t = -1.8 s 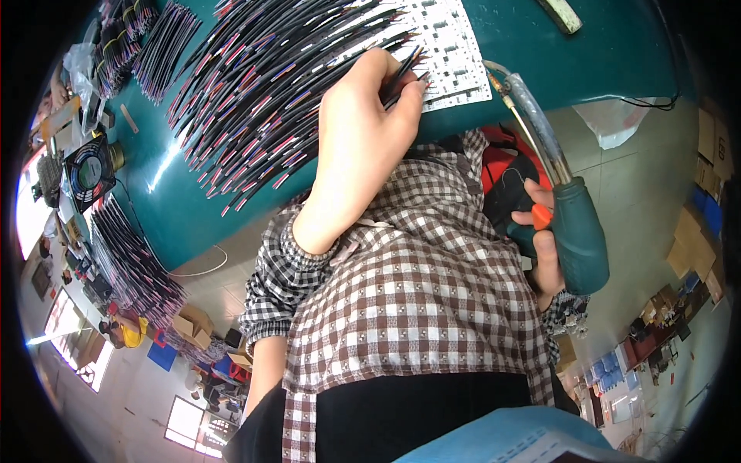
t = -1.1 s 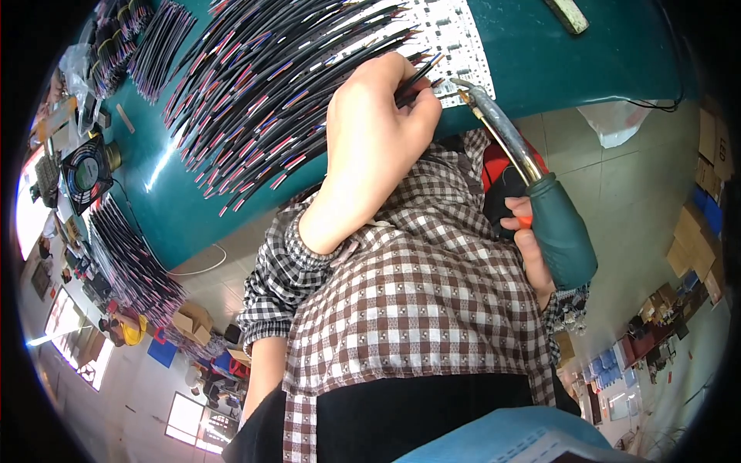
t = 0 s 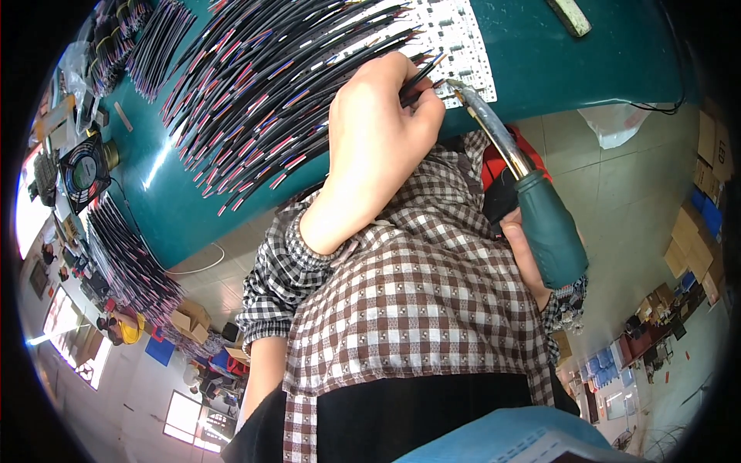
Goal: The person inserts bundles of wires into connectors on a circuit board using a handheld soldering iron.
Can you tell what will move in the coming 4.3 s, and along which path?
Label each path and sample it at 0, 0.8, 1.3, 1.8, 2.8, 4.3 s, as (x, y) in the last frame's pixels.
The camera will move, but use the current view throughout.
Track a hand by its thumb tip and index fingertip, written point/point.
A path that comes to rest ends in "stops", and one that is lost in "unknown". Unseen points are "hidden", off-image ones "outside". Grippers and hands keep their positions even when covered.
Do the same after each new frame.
green soldering gun: (536, 194) (546, 191) (554, 198) (558, 201) (539, 188) (633, 127)
black wires with blue tips: (417, 79) (406, 74) (427, 73) (440, 83) (422, 78) hidden
left hand: (425, 94)/(411, 94) (418, 88)/(400, 84) (433, 86)/(415, 77) (446, 94)/(425, 86) (426, 84)/(408, 84) (229, 9)/outside
right hand: (493, 228)/(514, 198) (490, 232)/(525, 176) (502, 229)/(539, 176) (507, 233)/(542, 183) (493, 222)/(514, 186) (626, 137)/(610, 104)

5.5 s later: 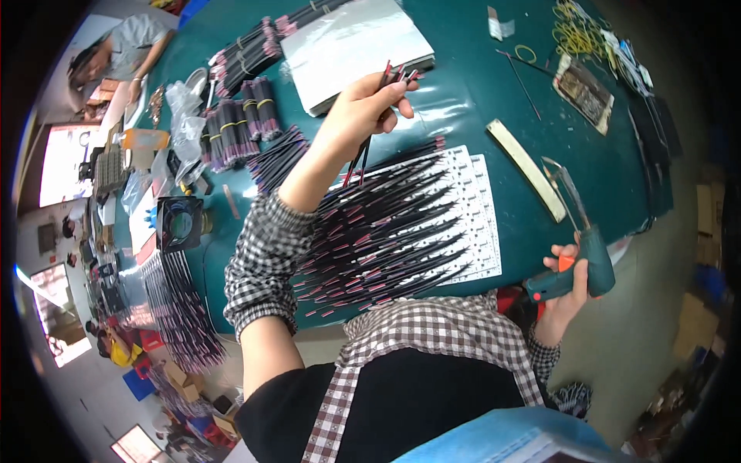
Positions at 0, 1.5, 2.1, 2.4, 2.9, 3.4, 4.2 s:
green soldering gun: (593, 245) (563, 228) (540, 233) (536, 237) (533, 245) (543, 229) (535, 227)
bunch of black wires with red tips: (375, 116) (442, 154) stops
left hand: (405, 83)/(415, 85) (449, 166)/(437, 170) stops
right hand: (584, 260)/(576, 235) (546, 248)/(537, 235) (521, 256)/(517, 252) (504, 266)/(525, 232) (503, 277)/(521, 240) (524, 254)/(519, 242) (516, 251)/(515, 238)

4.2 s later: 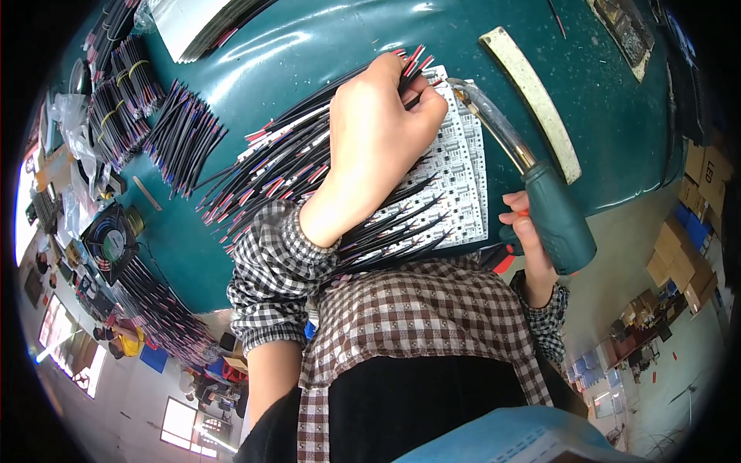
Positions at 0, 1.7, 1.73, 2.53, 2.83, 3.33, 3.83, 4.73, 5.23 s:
green soldering gun: (546, 188) (548, 184) (548, 184) (550, 190) (557, 188) (586, 209) (571, 218) (545, 214) (539, 211)
bunch of black wires with red tips: (409, 72) (410, 72) (410, 72) (410, 72) (410, 72) (318, 96) (419, 105) stops
left hand: (422, 88)/(402, 92) (425, 83)/(403, 86) (424, 83)/(402, 88) (423, 84)/(403, 89) (423, 84)/(403, 88) (340, 111)/(352, 85) (428, 117)/(412, 111) stops
right hand: (518, 216)/(517, 192) (518, 213)/(515, 191) (518, 213)/(515, 191) (499, 220)/(534, 172) (527, 216)/(526, 189) (557, 232)/(549, 200) (546, 242)/(540, 207) (520, 242)/(516, 216) (497, 242)/(524, 200)

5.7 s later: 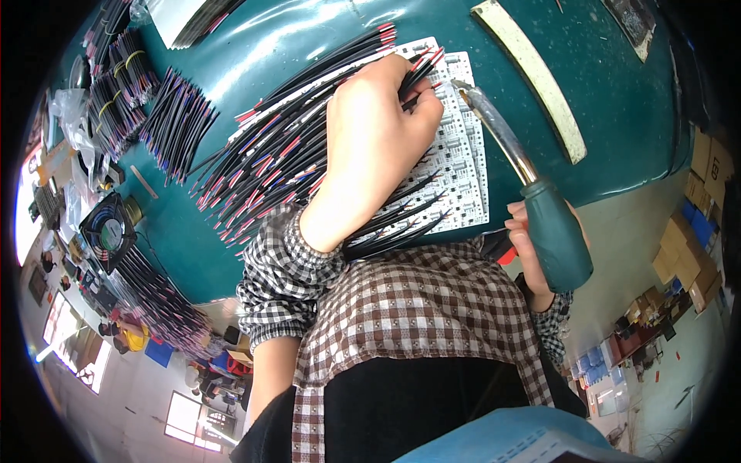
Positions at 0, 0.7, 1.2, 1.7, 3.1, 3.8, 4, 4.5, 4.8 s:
green soldering gun: (544, 204) (549, 196) (550, 191) (545, 187) (547, 186) (541, 184) (541, 187) (576, 196) (589, 206)
bunch of black wires with red tips: (413, 75) (414, 79) (411, 71) (412, 70) (417, 79) (419, 80) (419, 79) (409, 81) (389, 138)
left hand: (425, 88)/(408, 92) (427, 90)/(408, 84) (424, 83)/(405, 89) (424, 84)/(406, 84) (431, 85)/(408, 77) (431, 85)/(409, 79) (431, 84)/(409, 78) (425, 87)/(403, 77) (410, 122)/(412, 109)
right hand: (498, 231)/(523, 194) (504, 225)/(537, 177) (505, 222)/(536, 176) (499, 219)/(527, 177) (499, 218)/(533, 169) (496, 216)/(521, 177) (496, 221)/(521, 181) (545, 226)/(537, 190) (554, 233)/(555, 198)

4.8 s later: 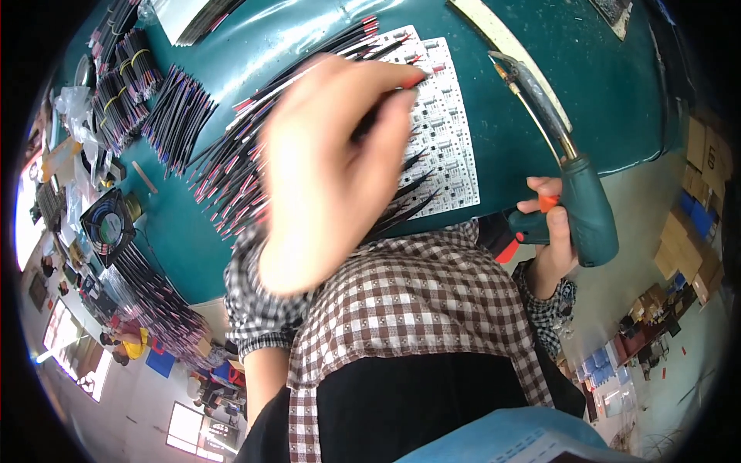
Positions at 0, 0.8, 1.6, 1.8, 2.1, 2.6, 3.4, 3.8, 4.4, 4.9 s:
green soldering gun: (581, 182) (555, 194) (535, 195) (531, 195) (528, 196) (542, 195) (531, 190) (535, 194) (542, 190) (529, 187)
bunch of black wires with red tips: (373, 116) (390, 103) (395, 80) (394, 80) (394, 81) (395, 79) (399, 85) stops
left hand: (392, 100)/(393, 87) (414, 108)/(403, 108) (410, 95)/(396, 99) (410, 95)/(396, 98) (410, 96)/(398, 97) (410, 96)/(397, 97) (412, 95)/(396, 94) stops
right hand: (549, 211)/(546, 178) (528, 219)/(519, 188) (493, 227)/(520, 181) (490, 227)/(516, 182) (484, 227)/(507, 188) (497, 225)/(526, 175) (486, 222)/(512, 177) (486, 227)/(509, 185) (502, 223)/(517, 180) (483, 218)/(511, 172)

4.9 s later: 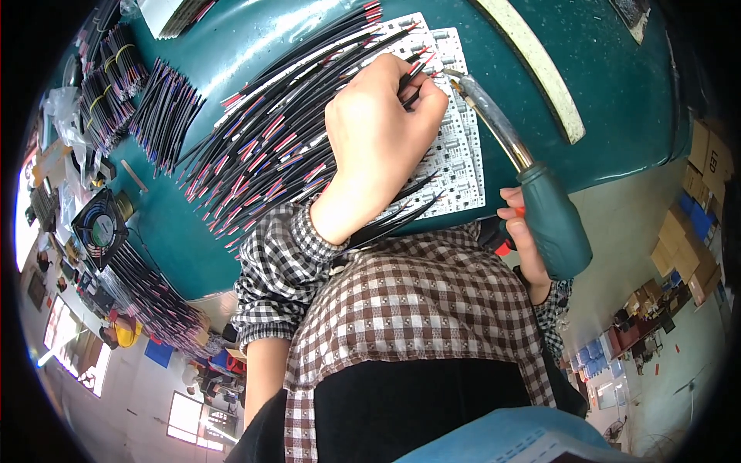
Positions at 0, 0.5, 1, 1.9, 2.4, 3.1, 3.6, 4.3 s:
green soldering gun: (541, 190) (535, 189) (563, 194) (558, 210) (540, 211) (533, 209) (542, 211) (536, 208)
bunch of black wires with red tips: (410, 76) (410, 78) (408, 80) (404, 104) stops
left hand: (426, 83)/(408, 81) (425, 84)/(408, 84) (422, 91)/(411, 88) (419, 113)/(405, 106) stops
right hand: (491, 219)/(523, 173) (491, 221)/(519, 181) (534, 221)/(529, 189) (530, 235)/(522, 205) (495, 236)/(522, 197) (489, 237)/(509, 209) (498, 235)/(522, 197) (491, 235)/(520, 192)

